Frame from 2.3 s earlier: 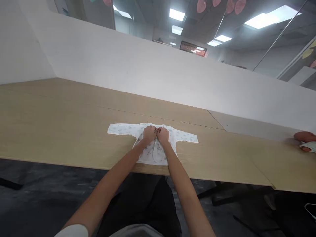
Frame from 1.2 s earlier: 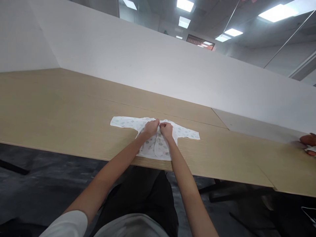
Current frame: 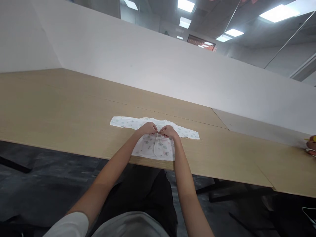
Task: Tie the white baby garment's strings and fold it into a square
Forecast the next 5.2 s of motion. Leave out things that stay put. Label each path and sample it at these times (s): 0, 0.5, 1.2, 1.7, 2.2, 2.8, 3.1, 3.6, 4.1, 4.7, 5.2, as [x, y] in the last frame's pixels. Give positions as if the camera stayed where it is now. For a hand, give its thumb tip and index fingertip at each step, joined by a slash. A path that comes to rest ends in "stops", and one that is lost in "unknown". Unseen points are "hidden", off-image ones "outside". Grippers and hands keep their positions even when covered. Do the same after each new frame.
left hand: [156, 132]/[157, 132] [157, 133]/[159, 131] [157, 131]/[159, 128] [158, 130]/[159, 126] [161, 135]/[161, 130] [158, 141]/[157, 135] [157, 141]/[157, 135] [157, 136]/[157, 133] [157, 125]/[159, 126] stops
right hand: [159, 133]/[161, 135] [159, 133]/[161, 135] [159, 133]/[161, 133] [159, 133]/[161, 135] [157, 142]/[159, 143] [158, 141]/[158, 142] [158, 141]/[158, 142] [159, 139]/[159, 140] [158, 126]/[159, 126] [161, 126]/[160, 127] [163, 125]/[161, 128]

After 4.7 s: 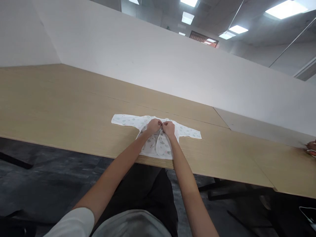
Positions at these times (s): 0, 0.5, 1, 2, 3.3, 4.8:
left hand: [160, 124]/[162, 124] [160, 123]/[162, 123] [160, 123]/[162, 123] [160, 123]/[161, 124] [157, 124]/[159, 124] [158, 131]/[162, 131]

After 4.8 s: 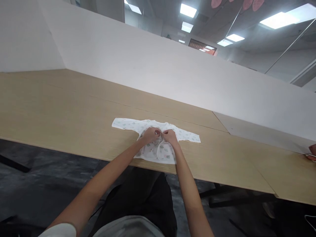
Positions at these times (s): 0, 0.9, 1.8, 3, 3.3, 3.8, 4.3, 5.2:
left hand: [158, 134]/[162, 134] [158, 133]/[160, 131] [160, 132]/[160, 130] [158, 142]/[160, 142] [159, 144]/[160, 143] [160, 142]/[159, 140] stops
right hand: [163, 135]/[163, 138] [164, 135]/[161, 135] [161, 133]/[161, 134] [159, 141]/[164, 146] [161, 143]/[164, 145] [161, 142]/[162, 145] stops

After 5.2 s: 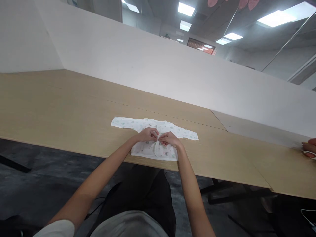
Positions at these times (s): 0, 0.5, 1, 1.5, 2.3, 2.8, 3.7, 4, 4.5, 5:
white patterned baby garment: [156, 141] [156, 140] [156, 141] [155, 140] [156, 140] [156, 138] [163, 123] [161, 134] stops
left hand: [157, 140]/[158, 136] [158, 140]/[157, 136] [158, 140]/[156, 136] [158, 139]/[157, 135] [158, 137]/[158, 137] [146, 129]/[146, 122] [131, 115]/[130, 116] [121, 129]/[121, 131] [119, 127]/[117, 126] [118, 124]/[115, 126]
right hand: [159, 140]/[160, 141] [160, 140]/[159, 142] [158, 140]/[159, 142] [157, 139]/[159, 141] [159, 139]/[160, 140] [170, 132]/[172, 134] [208, 130]/[206, 129] [208, 149]/[204, 146] [197, 135]/[195, 136] [155, 132]/[156, 131]

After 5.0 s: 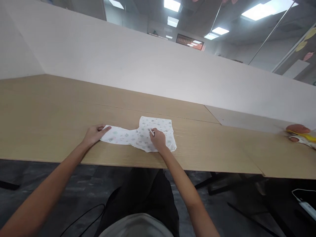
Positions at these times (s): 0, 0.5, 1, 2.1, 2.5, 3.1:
left hand: [111, 128]/[108, 130] [111, 128]/[109, 128] [111, 129]/[109, 127] [159, 143]/[162, 141] [133, 143]/[140, 139] [134, 145]/[141, 145]
right hand: [151, 133]/[151, 131] [147, 137]/[145, 136] [144, 136]/[146, 136] [183, 128]/[179, 132] [178, 133]/[176, 135] [177, 150]/[170, 149]

